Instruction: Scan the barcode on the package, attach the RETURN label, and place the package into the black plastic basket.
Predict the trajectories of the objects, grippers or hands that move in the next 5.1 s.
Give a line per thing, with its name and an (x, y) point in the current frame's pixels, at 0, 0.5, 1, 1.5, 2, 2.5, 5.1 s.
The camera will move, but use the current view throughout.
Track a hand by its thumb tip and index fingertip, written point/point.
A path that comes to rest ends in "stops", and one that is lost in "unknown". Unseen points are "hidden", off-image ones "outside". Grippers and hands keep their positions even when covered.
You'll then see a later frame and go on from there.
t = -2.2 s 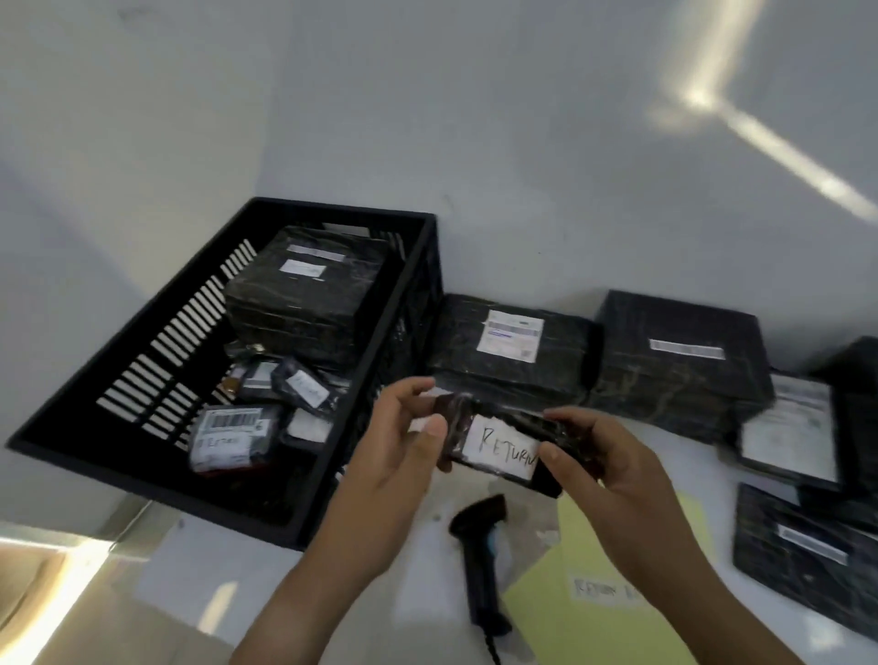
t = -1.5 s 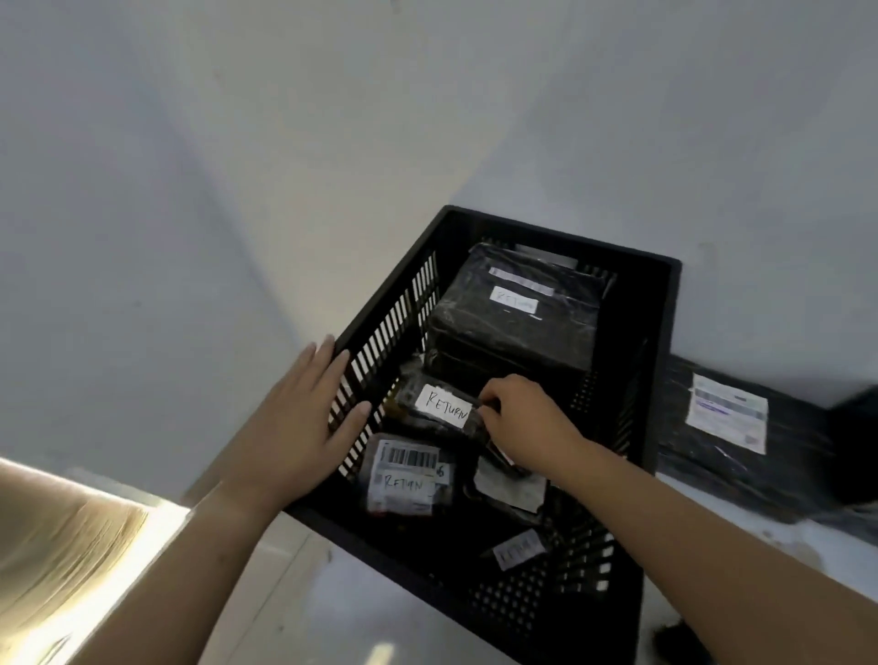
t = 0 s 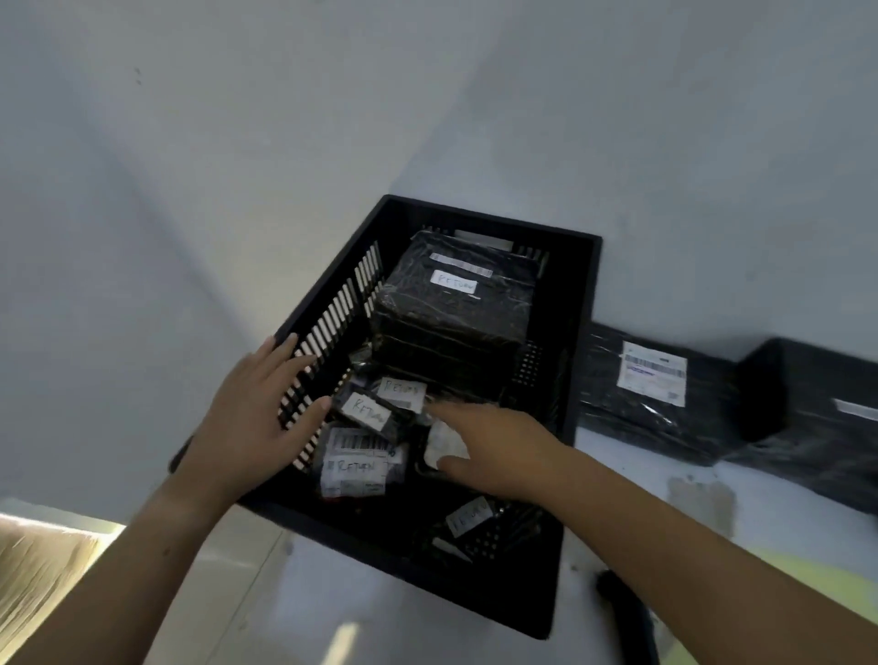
flat black package with barcode strip: outside outside outside outside outside (742, 557) hidden
left hand: (325, 399)/(314, 359) (637, 496)/(618, 436) (842, 641)/(841, 603) outside (835, 622)/(791, 608) (623, 546)/(634, 516) unknown
right hand: (437, 457)/(424, 399) (723, 609)/(701, 529) outside outside outside (615, 648)/(654, 593) unknown

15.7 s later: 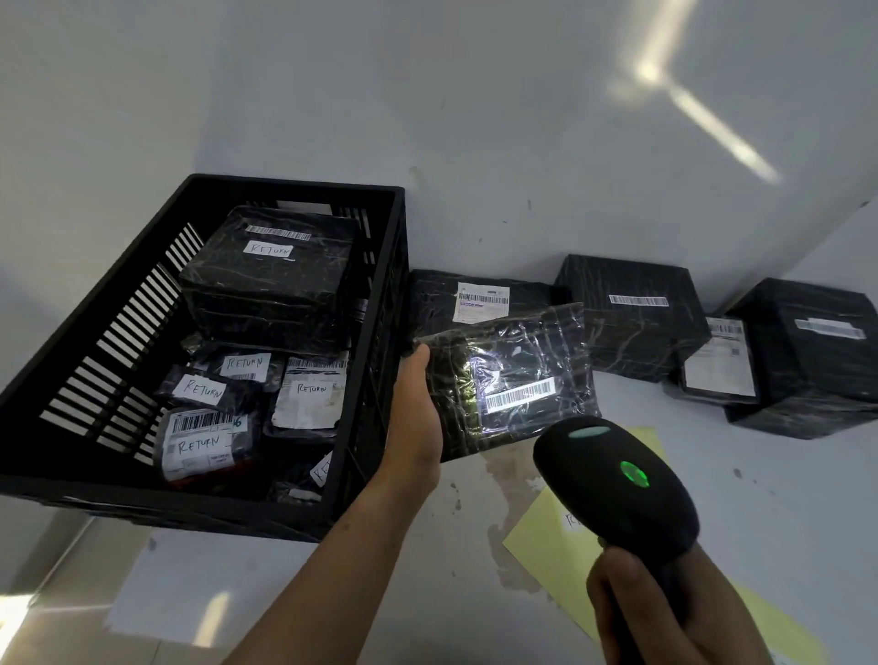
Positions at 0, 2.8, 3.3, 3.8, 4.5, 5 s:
flat black package with barcode strip: hidden hidden (473, 385) (495, 435) (560, 473) (547, 475)

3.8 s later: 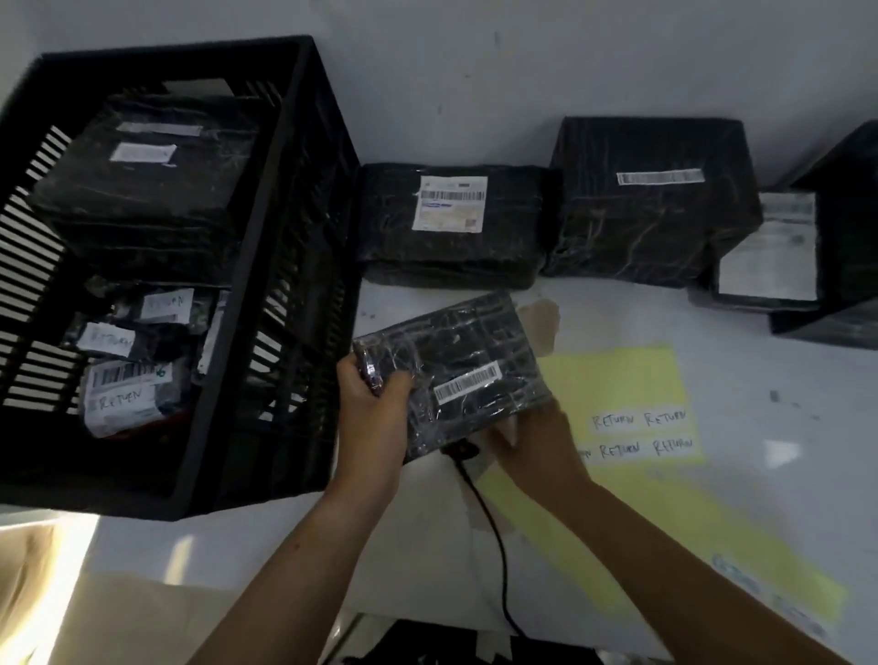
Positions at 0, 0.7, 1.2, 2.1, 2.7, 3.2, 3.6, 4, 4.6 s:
flat black package with barcode strip: (451, 374) (578, 402) stops
white RETURN label: (613, 421) (613, 421) (613, 421) (613, 421) (613, 421) (613, 421) (613, 421) (613, 421) (612, 403)
left hand: (404, 372)/(389, 344) (584, 413)/(591, 352) (598, 424)/(599, 351) stops
right hand: (492, 430)/(503, 413) (637, 410)/(616, 391) (623, 396)/(608, 389) (624, 395)/(612, 395) (626, 397)/(605, 388) (626, 398)/(605, 391) (629, 401)/(611, 394) (613, 395)/(607, 398) (614, 393)/(608, 397)

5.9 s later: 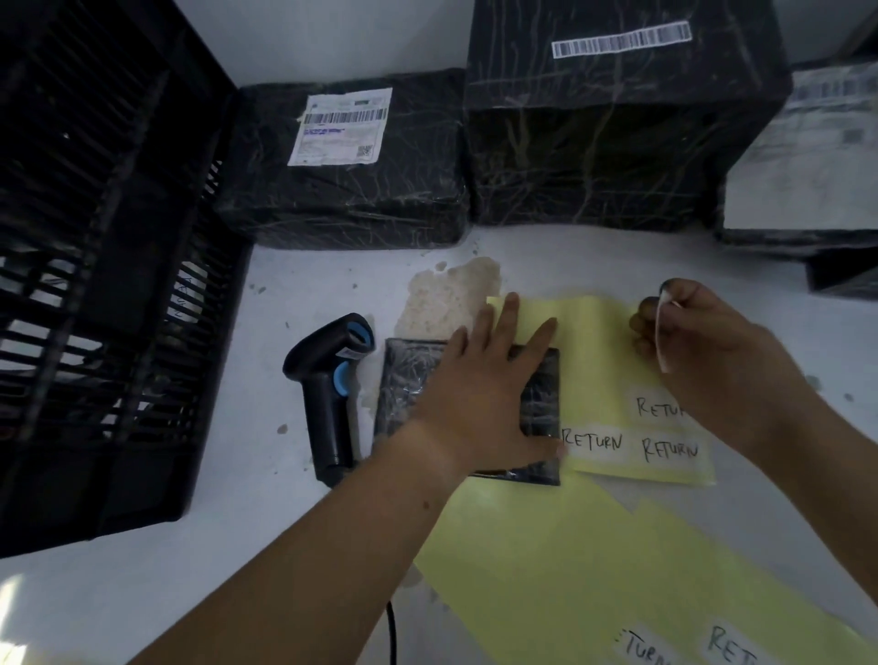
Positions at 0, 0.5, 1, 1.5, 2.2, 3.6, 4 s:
flat black package with barcode strip: (468, 411) (468, 411) (468, 411) (468, 411) (470, 413) hidden outside
white RETURN label: (664, 330) (480, 398) (474, 394) (482, 389) (488, 388) outside outside
left hand: (567, 443)/(556, 315) (465, 408)/(464, 391) (441, 417)/(449, 386) (437, 435)/(465, 376) (438, 462)/(445, 377) outside outside
right hand: (662, 314)/(675, 293) (489, 387)/(460, 344) (473, 381)/(450, 374) (512, 368)/(513, 323) (510, 434)/(543, 374) outside outside

